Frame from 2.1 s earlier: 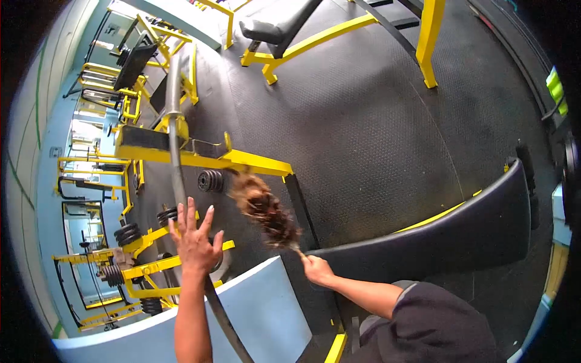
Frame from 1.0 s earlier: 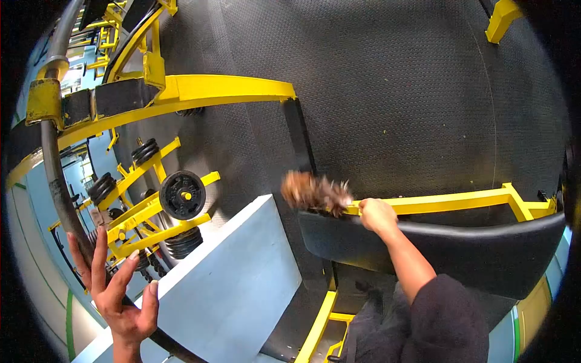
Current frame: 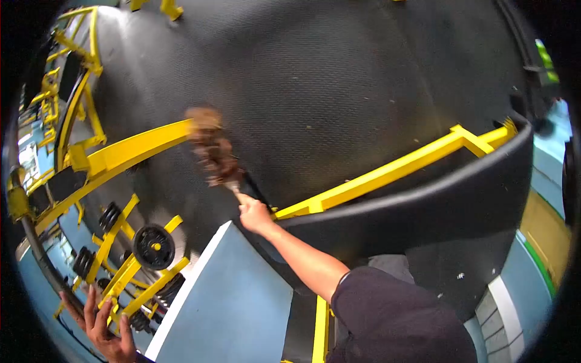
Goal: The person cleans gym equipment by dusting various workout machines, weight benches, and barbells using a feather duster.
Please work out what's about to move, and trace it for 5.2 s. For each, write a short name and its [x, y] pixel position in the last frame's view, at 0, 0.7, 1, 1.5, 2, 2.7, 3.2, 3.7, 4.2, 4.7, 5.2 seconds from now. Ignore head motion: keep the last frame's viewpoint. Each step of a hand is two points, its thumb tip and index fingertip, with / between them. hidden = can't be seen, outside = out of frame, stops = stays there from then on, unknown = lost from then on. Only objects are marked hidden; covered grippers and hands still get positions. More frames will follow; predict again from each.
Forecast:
brown feather duster: [216, 152] [518, 252] [525, 265] [535, 227] [529, 192] [534, 143] [553, 131] [544, 81] [518, 132] hidden hidden
left hand: [116, 320]/[106, 306] [354, 324]/[360, 317] [417, 321]/[417, 304] [512, 263]/[516, 247] [533, 198]/[535, 182] [536, 186]/[542, 166] [538, 171]/[537, 163] [539, 166]/[537, 169] [537, 166]/[530, 173] [553, 126]/[541, 146] unknown
right hand: [241, 207]/[240, 201] [482, 297]/[483, 289] [497, 298]/[497, 294] [521, 255]/[520, 251] [529, 215]/[525, 211] [539, 174]/[535, 173] unknown

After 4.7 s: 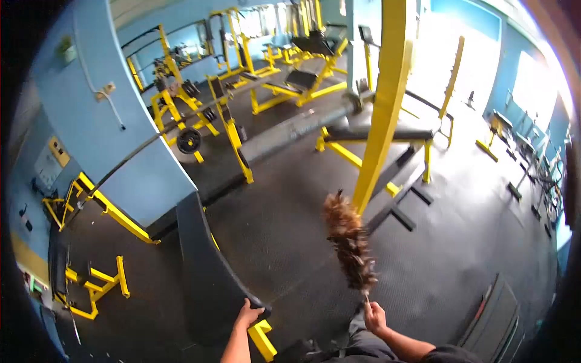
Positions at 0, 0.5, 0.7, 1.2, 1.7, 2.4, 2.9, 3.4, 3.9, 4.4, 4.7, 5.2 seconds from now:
brown feather duster: [350, 245] [350, 129] [311, 159] [374, 194] [438, 133] [422, 95] [454, 92] [458, 84] [456, 82] [462, 53] [454, 72] [455, 89]
left hand: [265, 310]/[245, 299] [262, 181]/[245, 174] [250, 167]/[230, 172] [301, 160]/[276, 158] [378, 168]/[356, 150] [425, 125]/[420, 105] [421, 95]/[418, 78] [422, 83]/[417, 70] [446, 80]/[444, 68] [451, 71]/[446, 62] [450, 76]/[443, 68] [451, 67]/[443, 60]
right hand: [367, 304]/[366, 309] [384, 211]/[382, 208] [385, 224]/[383, 215] [394, 256]/[394, 256] [432, 213]/[432, 210] [452, 146]/[448, 141] [468, 131]/[465, 126] [465, 116]/[463, 112] [464, 112]/[462, 110] [474, 79]/[473, 72] [469, 100]/[467, 96] [471, 122]/[469, 119]

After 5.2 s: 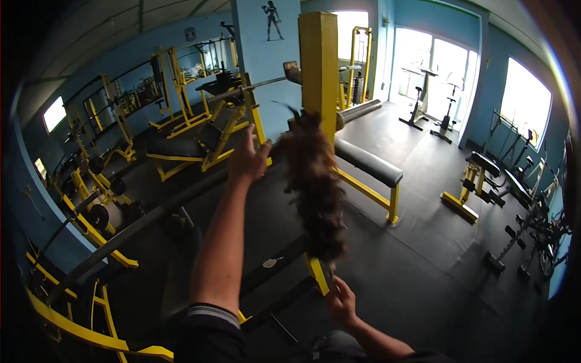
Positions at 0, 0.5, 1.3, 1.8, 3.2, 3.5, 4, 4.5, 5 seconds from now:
brown feather duster: [315, 189] [382, 123] [319, 228] [338, 258] [295, 297] [253, 278] [197, 357] [123, 359] [166, 341]
left hand: [270, 144]/[251, 127] [335, 146]/[319, 113] [331, 175]/[310, 162] [327, 184]/[302, 172] [264, 339]/[250, 339] unknown
right hand: [332, 289]/[330, 278] [388, 186]/[387, 179] [351, 266]/[347, 265] [390, 271]/[385, 267] [344, 311]/[343, 310] [297, 285]/[300, 283] outside [142, 359]/[145, 357] outside

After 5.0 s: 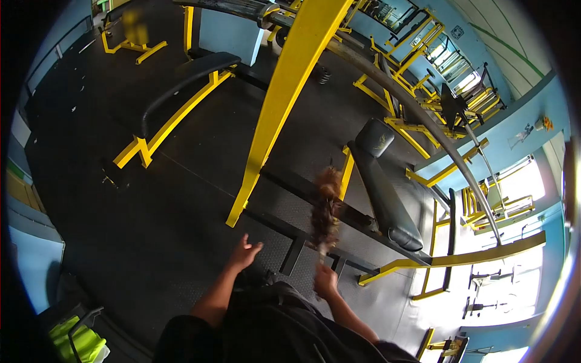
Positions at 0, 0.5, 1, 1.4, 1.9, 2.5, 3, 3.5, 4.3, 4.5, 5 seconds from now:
brown feather duster: [326, 211] [350, 233] [274, 220] [273, 215] [248, 213] [301, 259] [324, 266] [339, 261] [371, 278] [383, 277] [362, 288]
left hand: [258, 245]/[241, 234] [246, 252]/[231, 248] [260, 190]/[248, 189] [229, 182]/[221, 182] [215, 193]/[211, 189] [237, 229]/[245, 217] [340, 238]/[358, 228] [339, 252]/[351, 244] [391, 279]/[400, 271] [411, 270]/[421, 266] [413, 266]/[426, 266]
right hand: [318, 267]/[315, 272] [327, 283]/[325, 284] [315, 267]/[314, 265] [299, 249]/[302, 249] [228, 236]/[226, 238] [269, 269]/[275, 269] [307, 287]/[304, 285] [314, 270]/[312, 268] [357, 295]/[354, 294] [372, 293]/[368, 292] [353, 284]/[352, 283]

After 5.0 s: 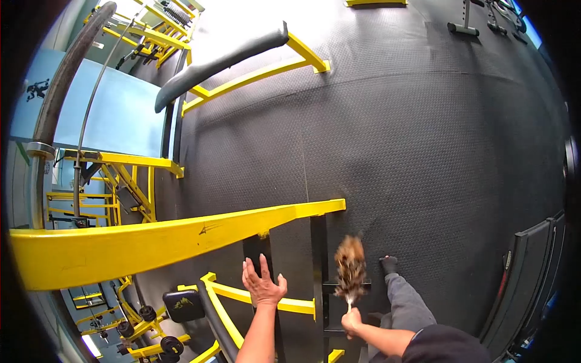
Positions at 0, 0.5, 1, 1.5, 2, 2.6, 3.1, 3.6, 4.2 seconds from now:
brown feather duster: [350, 270] [324, 239] [333, 271] [358, 288] [354, 313] [359, 350] outside outside [436, 265]
left hand: [278, 278]/[261, 257] [277, 277]/[275, 263] [276, 275]/[274, 264] [275, 275]/[274, 265] [330, 342]/[318, 333] outside outside outside [381, 338]/[370, 334]
right hand: [349, 315]/[348, 313] [320, 288]/[322, 286] [333, 299]/[332, 301] [377, 317]/[379, 317] [364, 333]/[366, 333] [380, 352]/[379, 349] outside/[350, 362] outside/[395, 360] [474, 279]/[475, 280]

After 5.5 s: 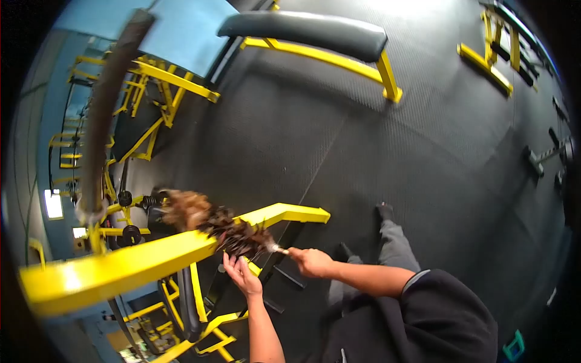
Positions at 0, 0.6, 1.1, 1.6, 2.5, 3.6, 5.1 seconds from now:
brown feather duster: [222, 228] [326, 212] [333, 206] [384, 106] [257, 63] [127, 67] [133, 48]
left hand: [243, 260]/[226, 253] [282, 233]/[271, 216] [289, 235]/[275, 221] [330, 209]/[319, 207] [271, 92]/[267, 103] [156, 92]/[160, 101] [102, 81]/[98, 80]
right hand: [298, 259]/[293, 252] [331, 240]/[330, 240] [350, 238]/[351, 241] [423, 154]/[422, 156] [308, 69]/[320, 72] [157, 56]/[158, 57] [147, 63]/[148, 60]

